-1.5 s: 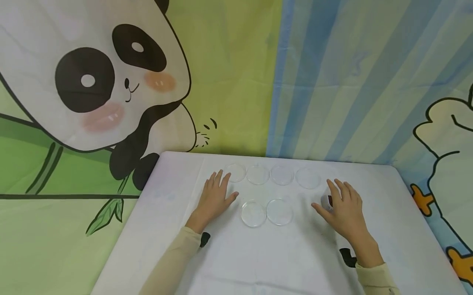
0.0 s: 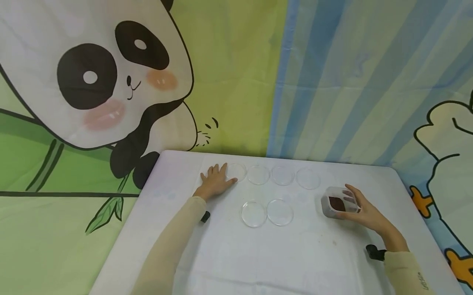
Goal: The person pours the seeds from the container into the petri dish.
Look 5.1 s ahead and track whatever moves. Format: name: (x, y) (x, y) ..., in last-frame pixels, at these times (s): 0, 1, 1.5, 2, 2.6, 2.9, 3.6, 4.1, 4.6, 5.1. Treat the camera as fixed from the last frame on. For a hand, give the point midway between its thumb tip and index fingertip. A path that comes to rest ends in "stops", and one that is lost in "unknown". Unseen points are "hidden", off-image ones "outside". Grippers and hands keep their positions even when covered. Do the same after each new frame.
clear plastic seed container: (341, 202) (318, 192) (298, 184) (282, 174) (263, 167) (259, 166) (252, 162) stops
right hand: (343, 198) (320, 190) (301, 182) (283, 172) (265, 164) (260, 162) (252, 160) (249, 159) stops

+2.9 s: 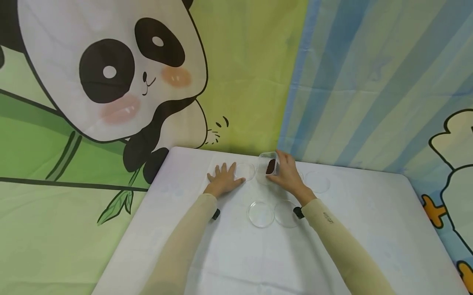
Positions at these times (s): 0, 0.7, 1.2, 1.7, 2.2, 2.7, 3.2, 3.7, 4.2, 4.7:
clear plastic seed container: (269, 166) (263, 162) (261, 161) (260, 161) stops
right hand: (270, 163) (261, 160) (258, 160) (256, 160) stops

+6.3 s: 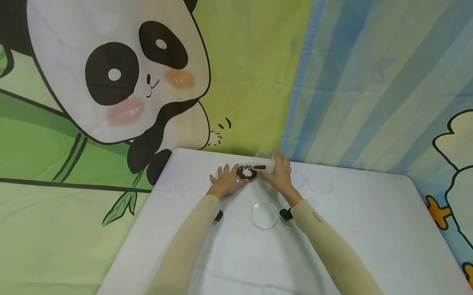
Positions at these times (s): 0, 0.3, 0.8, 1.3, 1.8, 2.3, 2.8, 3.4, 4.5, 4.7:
clear plastic seed container: (265, 164) (272, 165) (288, 169) (300, 174) (320, 182) (332, 195) (350, 204) (362, 209) stops
right hand: (265, 161) (274, 161) (291, 166) (305, 173) (325, 181) (339, 194) (358, 202) (369, 208) (368, 186) (349, 180)

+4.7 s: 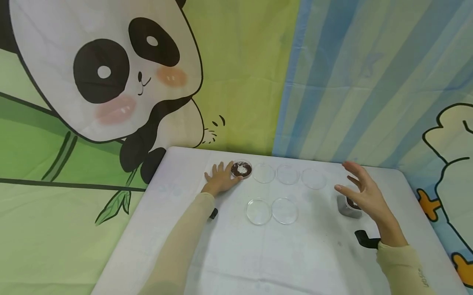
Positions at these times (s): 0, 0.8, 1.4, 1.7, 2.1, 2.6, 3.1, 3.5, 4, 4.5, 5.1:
clear petri dish lid: (264, 173) (264, 173) (264, 173) (263, 172) (263, 172) (263, 172) (262, 169) (261, 167) (255, 165) (248, 164) (241, 164)
right hand: (341, 175) (278, 168) (266, 172) (264, 173) (263, 172) (262, 170) (261, 167) (258, 165) (251, 161) (245, 160) (239, 160)

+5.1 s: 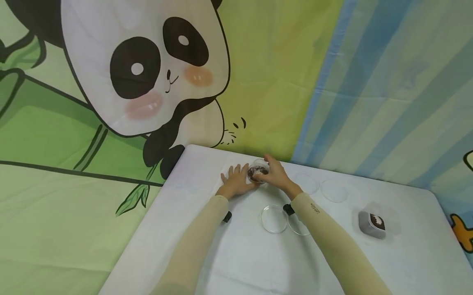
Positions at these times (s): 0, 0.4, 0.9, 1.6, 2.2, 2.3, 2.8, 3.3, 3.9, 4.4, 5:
right hand: (257, 165) (253, 165) (251, 168) (250, 168) (255, 169) (261, 171) (285, 186) (305, 211) (316, 223) (344, 219) (380, 220)

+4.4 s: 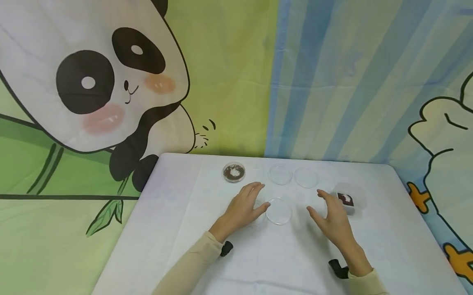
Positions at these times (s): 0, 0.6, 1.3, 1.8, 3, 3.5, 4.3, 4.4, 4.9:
clear plastic seed container: (347, 199) (347, 199) (348, 198) (348, 199) (324, 178) (309, 173) (301, 171) stops
left hand: (265, 195) (277, 171) stops
right hand: (313, 201) (346, 197) (352, 199) (352, 200) (326, 177) (311, 171) (297, 169) stops

